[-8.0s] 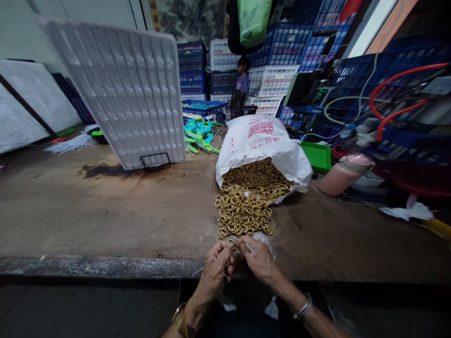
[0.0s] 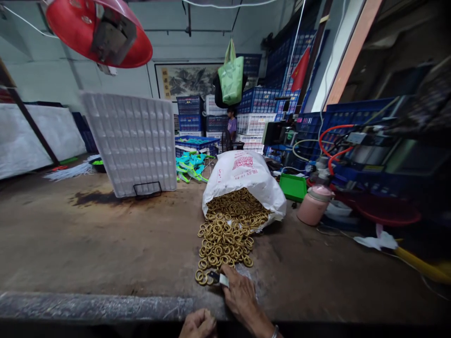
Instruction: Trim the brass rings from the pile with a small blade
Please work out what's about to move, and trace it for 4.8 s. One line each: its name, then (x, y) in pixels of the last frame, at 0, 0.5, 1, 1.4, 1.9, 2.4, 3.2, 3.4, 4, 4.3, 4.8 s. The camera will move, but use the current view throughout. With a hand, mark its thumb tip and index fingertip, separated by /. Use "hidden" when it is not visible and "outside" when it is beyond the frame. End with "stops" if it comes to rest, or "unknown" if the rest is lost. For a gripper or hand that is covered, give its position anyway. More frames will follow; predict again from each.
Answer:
small blade with white-wrapped handle: (220, 279) (216, 280) (223, 275) (237, 276) (238, 267) (235, 275) (230, 281) (230, 281) (226, 294) (221, 295) (219, 281)
brass ring: hidden hidden hidden (222, 275) (225, 278) (219, 279) (218, 282) (217, 286) (215, 288) (210, 289) (215, 309)
right hand: (230, 286)/(220, 274) (230, 288)/(218, 273) (233, 285)/(222, 275) (224, 272)/(224, 280) (228, 269)/(229, 283) (224, 275)/(226, 282) (219, 280)/(224, 289) (219, 280)/(223, 289) (229, 300)/(220, 299) (229, 301)/(219, 298) (229, 290)/(223, 285)

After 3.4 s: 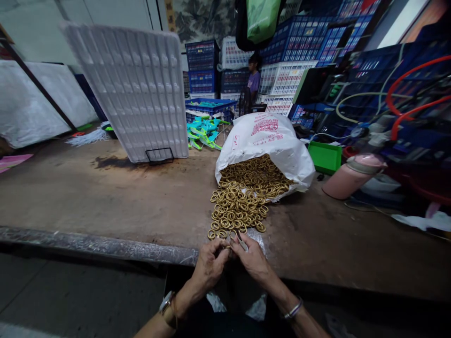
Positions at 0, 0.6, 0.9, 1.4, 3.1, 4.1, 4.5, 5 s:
small blade with white-wrapped handle: (242, 243) (237, 252) (232, 252) (230, 240) (236, 242) hidden hidden (234, 231)
brass ring: (229, 246) (227, 247) (222, 248) (227, 264) hidden hidden hidden hidden
left hand: (230, 250)/(232, 254) (225, 244)/(225, 251) (225, 246)/(226, 252) (223, 262)/(227, 273) (227, 244)/(225, 252) (229, 237)/(225, 251) unknown
right hand: (231, 241)/(234, 248) (239, 257)/(231, 255) (240, 258)/(230, 254) (240, 249)/(234, 244) (227, 237)/(225, 242) unknown

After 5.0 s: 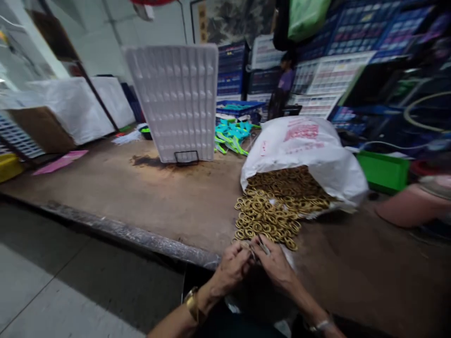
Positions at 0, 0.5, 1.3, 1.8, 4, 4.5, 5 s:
small blade with white-wrapped handle: (263, 246) (262, 247) (261, 248) (246, 246) hidden hidden (264, 249)
brass ring: (250, 249) (247, 249) (233, 251) (219, 262) hidden hidden hidden
left hand: (252, 249)/(250, 257) (249, 247)/(247, 256) (234, 246)/(238, 259) (224, 242)/(226, 248) unknown

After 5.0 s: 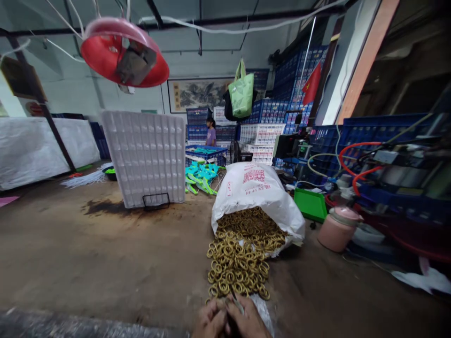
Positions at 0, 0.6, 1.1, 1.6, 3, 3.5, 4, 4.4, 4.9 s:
small blade with white-wrapped handle: (237, 302) (239, 309) (229, 318) (234, 305) hidden hidden hidden (244, 293) (243, 291)
brass ring: hidden (225, 311) (218, 314) (221, 332) hidden hidden hidden hidden hidden
right hand: (225, 296)/(226, 308) (230, 304)/(227, 316) (243, 331)/(230, 324) (244, 317)/(234, 311) unknown

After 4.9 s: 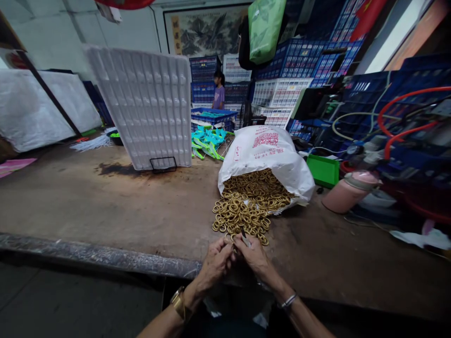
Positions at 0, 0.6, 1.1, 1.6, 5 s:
small blade with white-wrapped handle: (246, 239) (234, 251) (248, 243) (219, 249) (236, 242)
small bunch of brass rings: (233, 240) (225, 248) (203, 259) (189, 258) hidden
left hand: (234, 243)/(234, 251) (228, 246)/(225, 254) (205, 243)/(207, 251) (191, 241)/(194, 246) (227, 242)/(226, 252)
right hand: (233, 237)/(235, 246) (242, 261)/(231, 257) (253, 252)/(246, 248) (226, 254)/(222, 248) (227, 238)/(226, 247)

